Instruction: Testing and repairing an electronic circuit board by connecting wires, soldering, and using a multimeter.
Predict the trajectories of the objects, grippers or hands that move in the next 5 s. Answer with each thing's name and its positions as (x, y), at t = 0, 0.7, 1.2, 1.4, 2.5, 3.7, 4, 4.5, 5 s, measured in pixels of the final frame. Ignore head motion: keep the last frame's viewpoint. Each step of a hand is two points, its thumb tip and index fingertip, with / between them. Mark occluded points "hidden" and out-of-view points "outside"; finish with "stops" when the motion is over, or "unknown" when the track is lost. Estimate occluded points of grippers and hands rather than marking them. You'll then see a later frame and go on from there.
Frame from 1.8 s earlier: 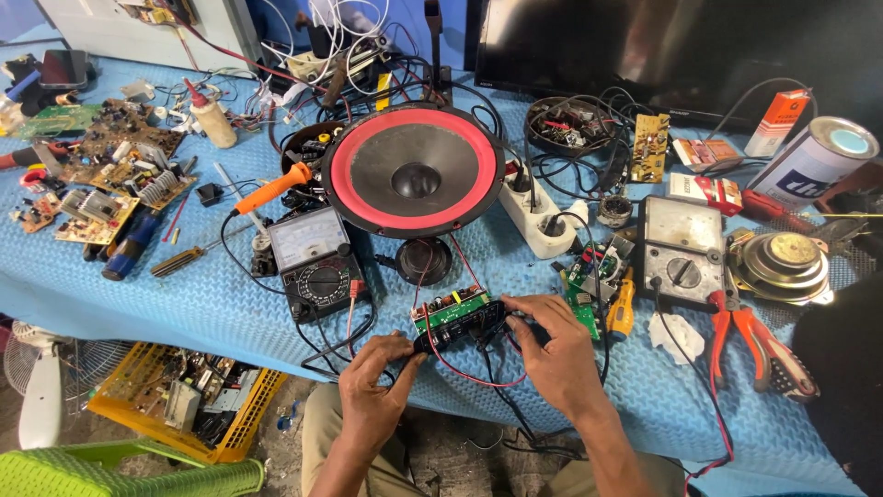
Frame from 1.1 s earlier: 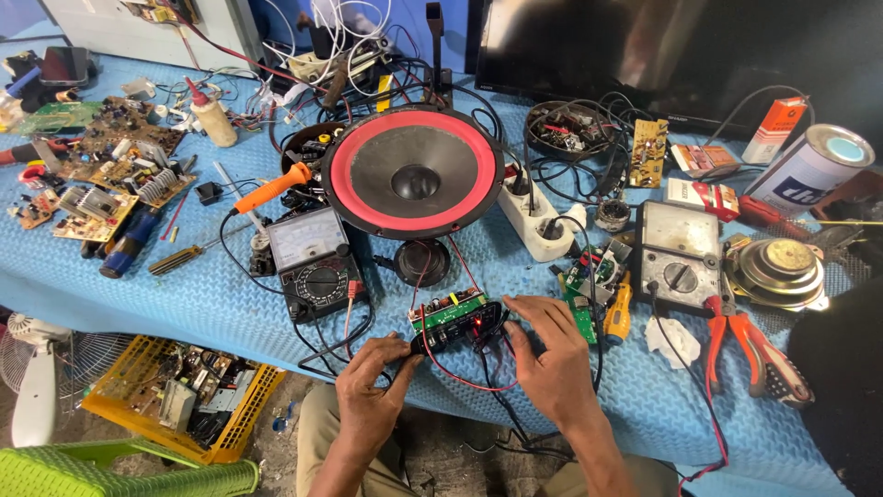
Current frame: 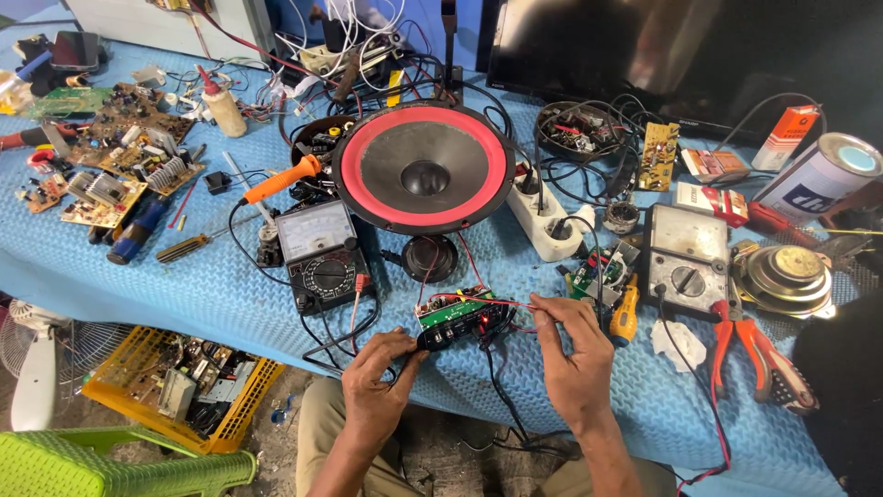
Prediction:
thin red and black wire loop: (497, 301) (505, 376) stops
right hand: (538, 317)/(532, 302) (559, 329)/(536, 303) (556, 328)/(536, 306) stops

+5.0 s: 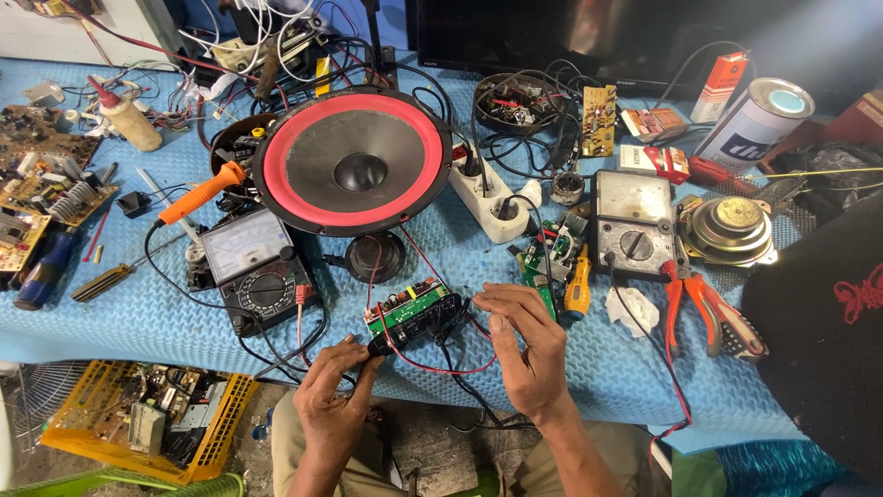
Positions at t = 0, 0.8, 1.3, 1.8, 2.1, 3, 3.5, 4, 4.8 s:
right hand: (495, 319)/(474, 306) (495, 317)/(473, 306) (494, 316)/(474, 304) (493, 320)/(473, 307) (492, 319)/(471, 309) (488, 318)/(477, 300) (477, 317)/(474, 303) stops

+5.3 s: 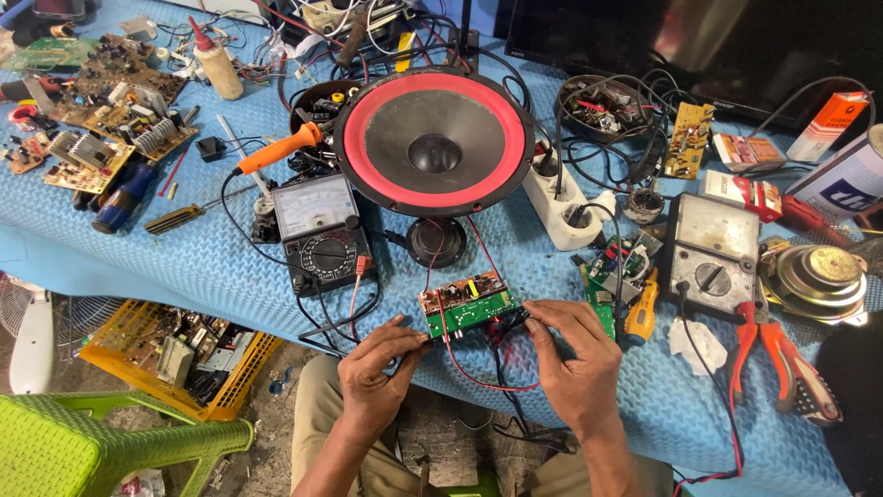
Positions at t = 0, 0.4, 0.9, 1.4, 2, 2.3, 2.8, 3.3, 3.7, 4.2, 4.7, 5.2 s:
right hand: (530, 325)/(527, 308) (531, 324)/(527, 309) (540, 324)/(531, 308) (544, 325)/(535, 306) (537, 327)/(530, 308) (552, 302)/(541, 284) (468, 215)/(454, 186) (463, 215)/(451, 185) (531, 232)/(521, 227) (514, 420)/(508, 414) (490, 371)/(498, 363) (476, 371)/(483, 363)

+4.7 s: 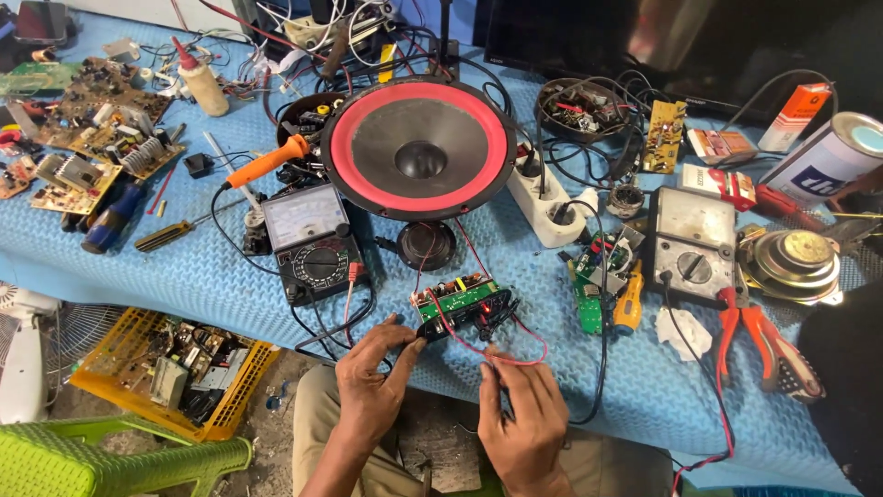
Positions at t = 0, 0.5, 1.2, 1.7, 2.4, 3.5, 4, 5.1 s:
right hand: (484, 368)/(492, 360) (471, 369)/(477, 361) (450, 354)/(457, 343) (455, 345)/(467, 332) (453, 344)/(463, 330) (451, 347)/(461, 332) (455, 345)/(460, 334) (453, 348)/(459, 344)

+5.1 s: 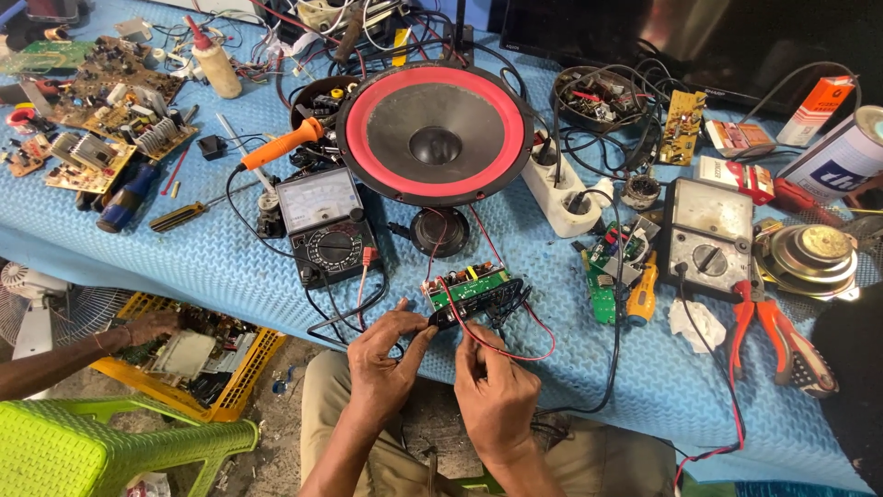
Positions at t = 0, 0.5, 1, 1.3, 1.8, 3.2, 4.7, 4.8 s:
right hand: (467, 334)/(473, 329) (455, 334)/(470, 324) (455, 333)/(468, 323) (456, 331)/(467, 323) (445, 334)/(456, 326) (448, 333)/(447, 331) stops

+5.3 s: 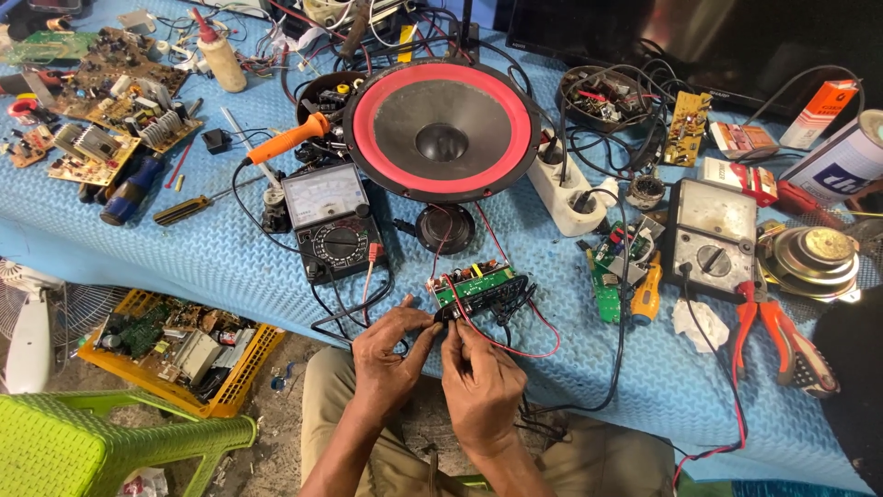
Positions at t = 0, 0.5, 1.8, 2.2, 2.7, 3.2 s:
right hand: (452, 329)/(461, 325) (453, 329)/(459, 328) (472, 328)/(482, 318) stops

